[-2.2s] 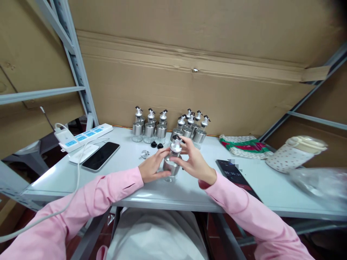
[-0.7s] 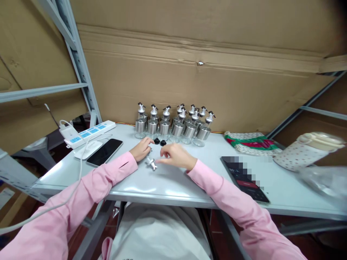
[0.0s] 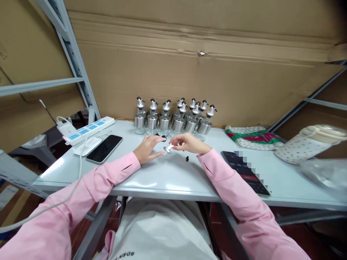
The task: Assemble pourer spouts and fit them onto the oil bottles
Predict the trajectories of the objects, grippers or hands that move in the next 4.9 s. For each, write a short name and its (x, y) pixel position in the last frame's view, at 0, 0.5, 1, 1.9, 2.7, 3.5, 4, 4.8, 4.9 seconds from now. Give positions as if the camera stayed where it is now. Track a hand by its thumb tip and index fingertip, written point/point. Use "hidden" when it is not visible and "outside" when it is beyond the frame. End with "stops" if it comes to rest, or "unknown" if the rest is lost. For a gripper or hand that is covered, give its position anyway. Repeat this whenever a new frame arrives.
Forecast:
silver pourer spout: (168, 149) (170, 150) (167, 147) (168, 148) (169, 146) (169, 145) (170, 146) (175, 131) (175, 132)
left hand: (163, 153)/(166, 141) (168, 159)/(171, 152) (165, 155)/(170, 148) (165, 155)/(171, 149) (164, 154)/(171, 147) (164, 153)/(171, 146) (164, 154)/(172, 147) (160, 141)/(165, 135) (161, 142)/(168, 136)
right hand: (172, 149)/(169, 146) (178, 149)/(175, 147) (189, 161)/(185, 159) (187, 161)/(184, 159) (175, 142)/(173, 141) (176, 143)/(170, 139) (177, 143)/(171, 143) (182, 132)/(180, 129) (182, 132)/(180, 129)

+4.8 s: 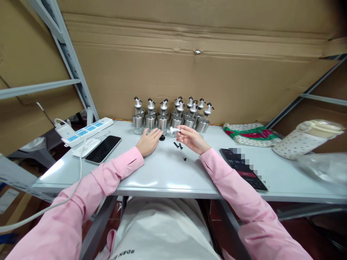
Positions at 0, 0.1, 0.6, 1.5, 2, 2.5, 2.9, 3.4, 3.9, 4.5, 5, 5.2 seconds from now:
silver pourer spout: (172, 131) (172, 132) (176, 129) (172, 142) (172, 142) (172, 145) (171, 143) (165, 139) (165, 141) (165, 145) (164, 139) (161, 137)
black rubber stopper: (162, 137) (163, 139) (161, 142) (167, 143) (168, 143) (168, 145) (167, 143) (163, 141) (165, 143) (164, 147) (163, 142) (161, 141)
left hand: (158, 141)/(163, 134) (159, 141)/(166, 136) (159, 145)/(164, 140) (163, 145)/(167, 140) (163, 145)/(166, 142) (163, 146)/(167, 145) (163, 145)/(166, 143) (164, 143)/(166, 140) (164, 146)/(163, 138) (164, 151)/(158, 143) (166, 146)/(165, 139) (165, 144)/(165, 139)
right hand: (180, 131)/(178, 128) (179, 131)/(178, 129) (181, 132)/(180, 129) (174, 139)/(173, 139) (173, 140)/(172, 141) (172, 143)/(171, 143) (170, 141)/(168, 141) (164, 146)/(164, 140) (165, 147)/(166, 142) (165, 152)/(169, 146) (166, 146)/(167, 141) (176, 136)/(174, 135)

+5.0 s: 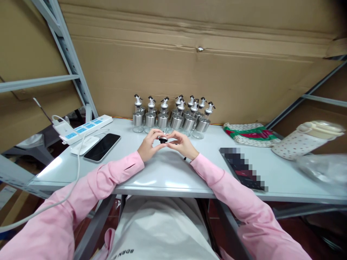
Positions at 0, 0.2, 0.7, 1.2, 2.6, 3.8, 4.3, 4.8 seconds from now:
silver pourer spout: (164, 137) (161, 136) (161, 137) (163, 142) (165, 145) (180, 113) hidden hidden
black rubber stopper: (163, 140) (161, 139) (158, 140) (159, 144) (160, 148) (174, 112) hidden hidden
black spout lever: hidden (175, 143) (175, 143) (168, 141) (169, 142) (184, 116) hidden hidden
left hand: (166, 144)/(165, 137) (165, 142)/(165, 138) (160, 144)/(161, 134) (161, 148)/(164, 139) (160, 151)/(164, 146) (163, 144)/(160, 133) (165, 151)/(168, 145) (168, 157)/(172, 154)
right hand: (166, 144)/(167, 140) (176, 134)/(174, 134) (177, 146)/(176, 146) (172, 142)/(171, 139) (169, 147)/(167, 139) (187, 111)/(187, 113) (171, 100)/(168, 99) (167, 101)/(166, 100)

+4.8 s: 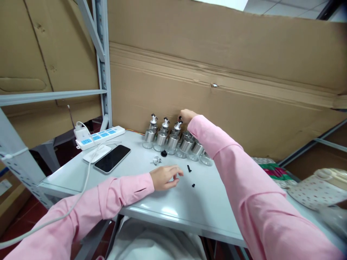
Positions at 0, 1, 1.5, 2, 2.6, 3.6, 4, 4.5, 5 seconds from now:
steel-sleeved glass oil bottle: hidden (177, 172) (178, 176) (178, 177) (179, 178) (177, 154) (174, 149) (173, 142) (174, 142)
silver pourer spout: hidden (196, 150) (193, 151) (190, 153) (189, 159) (183, 138) (180, 134) (177, 128) (178, 128)
left hand: (177, 180)/(182, 177) (182, 191)/(181, 172) (180, 196)/(182, 181) (180, 197)/(184, 180) (182, 199)/(185, 183) (165, 162)/(169, 151) (162, 161)/(165, 155) (162, 162)/(167, 155) (163, 170)/(167, 151)
right hand: (180, 122)/(179, 121) (190, 157)/(189, 155) (189, 137)/(189, 128) (187, 140)/(186, 130) (184, 149)/(181, 156) (182, 153)/(182, 144) (177, 154)/(176, 149) (173, 148)/(172, 137) (195, 153)/(190, 152)

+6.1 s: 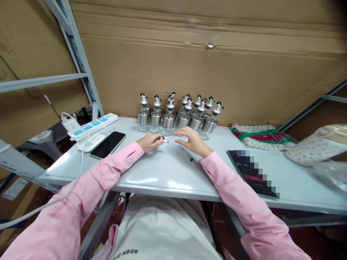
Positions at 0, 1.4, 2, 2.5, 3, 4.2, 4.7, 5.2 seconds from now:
silver pourer spout: (163, 141) (171, 149) (173, 148) (172, 147) (172, 147) (172, 148) (170, 146) (172, 143)
small black spout cap: (191, 160) (191, 159) (181, 147) (179, 144) (175, 142) (176, 142) (176, 143) (177, 139)
left hand: (163, 140)/(162, 142) (167, 150)/(168, 151) (166, 149)/(168, 150) (166, 149)/(167, 150) (165, 149)/(166, 150) (165, 149)/(167, 150) (164, 147)/(167, 149) (168, 145)/(169, 148)
right hand: (175, 140)/(173, 136) (193, 164)/(188, 161) (180, 150)/(181, 150) (178, 146)/(179, 144) (176, 146)/(175, 142) (177, 142)/(175, 140) (177, 147)/(176, 143) (178, 141)/(177, 139)

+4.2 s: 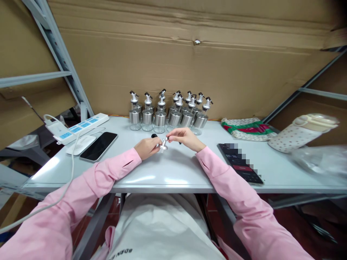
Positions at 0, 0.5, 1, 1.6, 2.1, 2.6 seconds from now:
silver pourer spout: (163, 145) (162, 144) (162, 141) (162, 147) (163, 150) (170, 131)
left hand: (158, 147)/(160, 147) (157, 145)/(160, 147) (160, 143)/(162, 145) (159, 147)/(162, 151) (159, 150)/(157, 143) (150, 140)/(156, 133)
right hand: (169, 139)/(167, 137) (169, 144)/(168, 140) (170, 138)/(169, 136) (171, 145)/(168, 140) (169, 147)/(164, 146) (174, 130)/(173, 129)

